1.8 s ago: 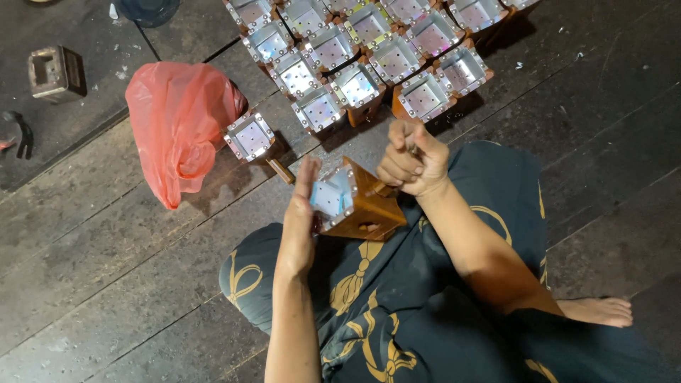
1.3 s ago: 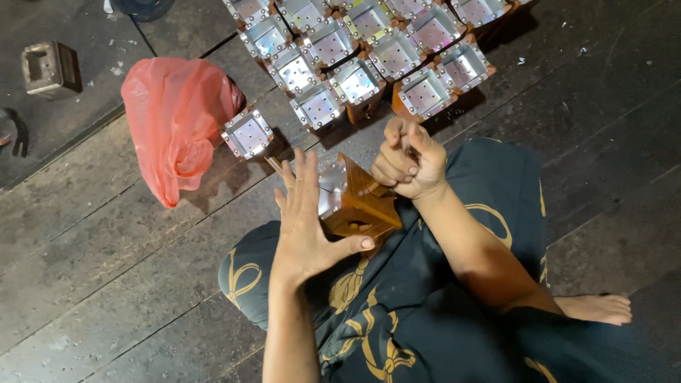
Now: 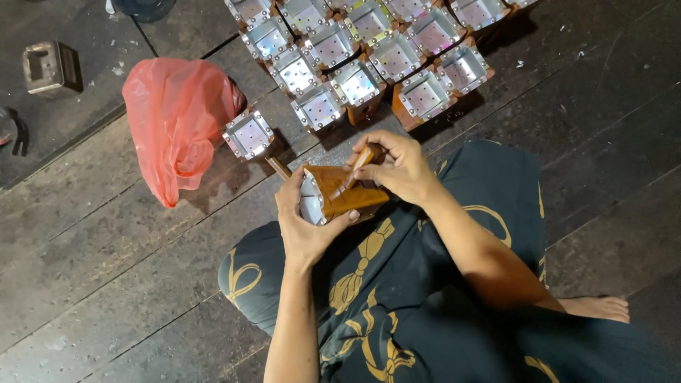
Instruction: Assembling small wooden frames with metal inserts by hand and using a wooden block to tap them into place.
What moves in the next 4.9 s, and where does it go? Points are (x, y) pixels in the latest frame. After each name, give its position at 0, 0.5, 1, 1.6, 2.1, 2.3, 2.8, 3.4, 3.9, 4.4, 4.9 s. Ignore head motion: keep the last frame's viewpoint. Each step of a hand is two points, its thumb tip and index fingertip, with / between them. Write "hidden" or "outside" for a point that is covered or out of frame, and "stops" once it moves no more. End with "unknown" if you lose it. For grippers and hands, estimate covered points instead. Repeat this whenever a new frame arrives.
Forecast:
wooden holder with square metal insert: (338, 195) (334, 198) (353, 217) (337, 203) (358, 224) (355, 219) (351, 212) (351, 229) (336, 185) (348, 221) (339, 239)
short wooden handle with screw: (361, 163) (353, 163) (366, 196) (358, 182) (363, 201) (368, 196) (368, 188) (398, 240) (364, 246) (365, 278) (368, 265)
left hand: (358, 217)/(305, 166) (351, 215)/(299, 170) (363, 239)/(329, 180) (349, 226)/(305, 172) (345, 239)/(324, 184) (353, 244)/(332, 184) (365, 233)/(319, 180) (361, 269)/(350, 189) (333, 237)/(383, 232) (393, 258)/(373, 268) (396, 268)/(380, 277)
right hand: (348, 177)/(350, 150) (340, 170)/(345, 147) (368, 165)/(348, 158) (352, 192)/(344, 163) (353, 203)/(351, 180) (356, 186)/(356, 190) (360, 157)/(357, 162) (371, 215)/(330, 201) (357, 230)/(345, 142) (379, 228)/(317, 185) (361, 250)/(310, 211)

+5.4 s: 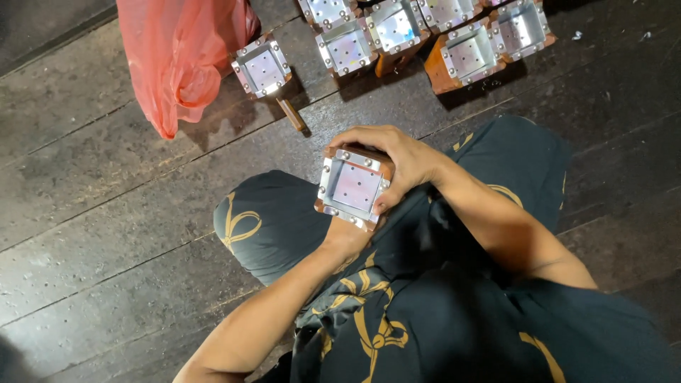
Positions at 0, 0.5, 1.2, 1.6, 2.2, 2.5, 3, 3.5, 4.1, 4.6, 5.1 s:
wooden holder with square metal insert: (354, 187) (377, 143) (370, 188) (366, 206) (354, 138) (351, 136) (344, 135) (349, 153) (359, 148) (359, 156) (341, 137)
short wooden handle with screw: (380, 214) (382, 204) (382, 254) (373, 218) (361, 173) (363, 181) (364, 177) (367, 164) hidden hidden (379, 158)
left hand: (394, 216)/(374, 219) (362, 176)/(412, 187) (407, 221)/(391, 232) (412, 232)/(395, 239) (386, 180)/(377, 172) (337, 198)/(334, 172) (313, 172)/(285, 120) (355, 125)/(345, 100) (359, 112)/(350, 119) (363, 121)/(354, 121) (285, 124)/(270, 114)
right hand: (376, 216)/(333, 151) (401, 144)/(383, 133) (403, 194)/(339, 159) (373, 225)/(340, 179) (356, 125)/(347, 103) (352, 127)/(348, 107) (386, 126)/(383, 113) (365, 171)/(368, 162) (369, 165)/(371, 163) (360, 170)/(362, 160) (389, 127)/(388, 119)

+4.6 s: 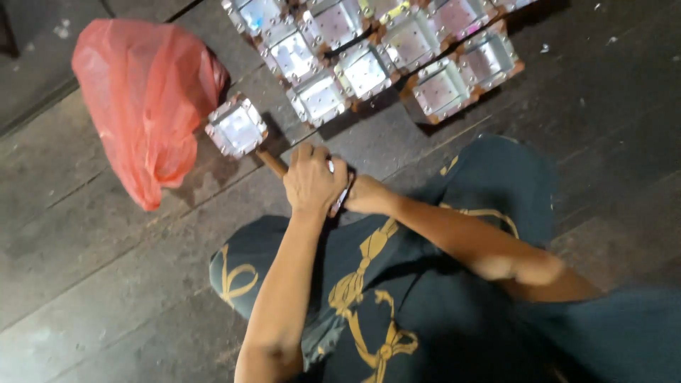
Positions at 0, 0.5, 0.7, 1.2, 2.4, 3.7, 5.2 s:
wooden holder with square metal insert: (338, 187) (318, 171) (325, 178) (313, 150) (294, 144) hidden outside
wooden holder with metal insert and handle: (237, 128) (237, 128) (240, 124) (234, 160) (255, 205) hidden (656, 53)
red plastic bag: (147, 101) (147, 101) (147, 101) (147, 101) (147, 101) (127, 87) (162, 89)
short wooden handle with screw: hidden (359, 187) (363, 196) (343, 187) hidden hidden outside
left hand: (336, 156)/(328, 156) (257, 171)/(241, 162) (261, 151)/(252, 151) (284, 176)/(279, 178) (252, 251)/(240, 241) (171, 132)/(165, 126) (370, 168)/(348, 156)
right hand: (343, 198)/(343, 184) (364, 157)/(362, 146) (339, 170)/(347, 150) (332, 150)/(334, 161) (285, 179)/(291, 175) outside (393, 163)/(380, 129)

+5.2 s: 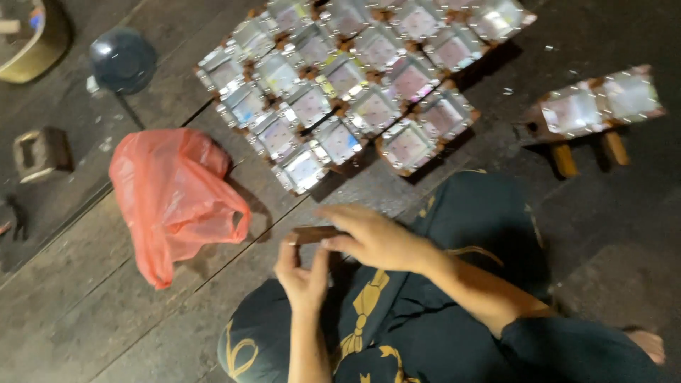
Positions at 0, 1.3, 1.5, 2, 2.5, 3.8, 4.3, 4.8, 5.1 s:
wooden holder with square metal insert: (301, 170) (274, 227) (271, 228) (272, 230) (274, 230) (280, 227) (284, 224) stops
short wooden handle with screw: (315, 234) (348, 186) (348, 190) (331, 211) (316, 225) (316, 236) (324, 236) (329, 240) (323, 237)
left hand: (323, 239)/(302, 232) (286, 251)/(275, 246) (290, 243)/(271, 249) (280, 243)/(241, 232) (286, 243)/(249, 231) (303, 242)/(252, 230) (309, 242)/(253, 229) (307, 242)/(256, 228) (312, 243)/(260, 230)
right hand: (331, 236)/(318, 208) (345, 195)/(346, 183) (346, 188)/(346, 186) (331, 215)/(331, 203) (314, 234)/(316, 220) (316, 249)/(315, 226) (320, 228)/(320, 242) (323, 231)/(318, 243) (321, 251)/(321, 226)

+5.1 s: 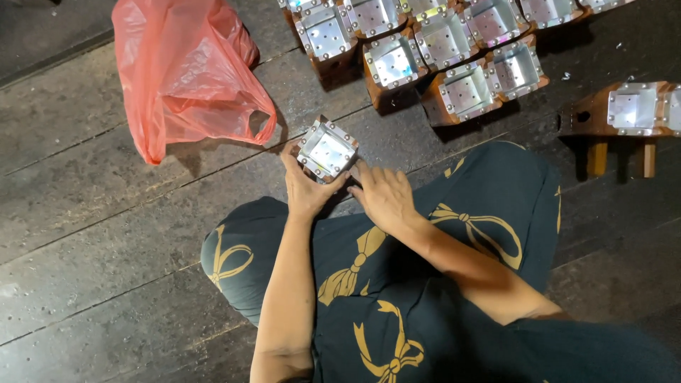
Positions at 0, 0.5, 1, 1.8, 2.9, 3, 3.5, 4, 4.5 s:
wooden holder with square metal insert: (327, 150) (323, 145) (325, 148) (323, 143) (325, 143) (326, 143) (323, 137) stops
short wooden handle with screw: (358, 173) (354, 170) (356, 172) (354, 168) (356, 168) (354, 167) (354, 159) stops
left hand: (349, 174)/(300, 143) (350, 174)/(296, 140) (353, 176)/(299, 138) (354, 175)/(297, 136) (354, 173)/(297, 137) (355, 177)/(297, 139) (354, 165)/(294, 129) stops
right hand: (351, 186)/(359, 162) (353, 169)/(351, 181) (359, 165)/(355, 177) (353, 176)/(359, 162) (353, 164)/(355, 172) (356, 173)/(356, 177) (359, 159)/(363, 155) (363, 155)/(362, 153) (360, 154)/(357, 167)

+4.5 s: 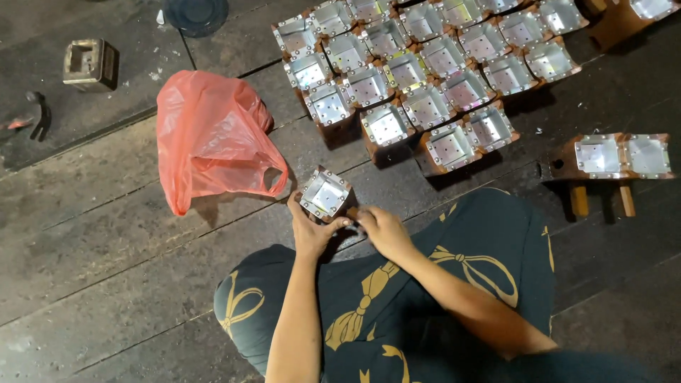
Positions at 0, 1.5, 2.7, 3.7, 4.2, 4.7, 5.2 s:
right hand: (361, 211)/(358, 223) (355, 219)/(357, 224) (354, 227)/(352, 209) (354, 233)/(355, 210) (351, 228)/(353, 206) (351, 230)/(352, 207) (357, 208)/(363, 199)

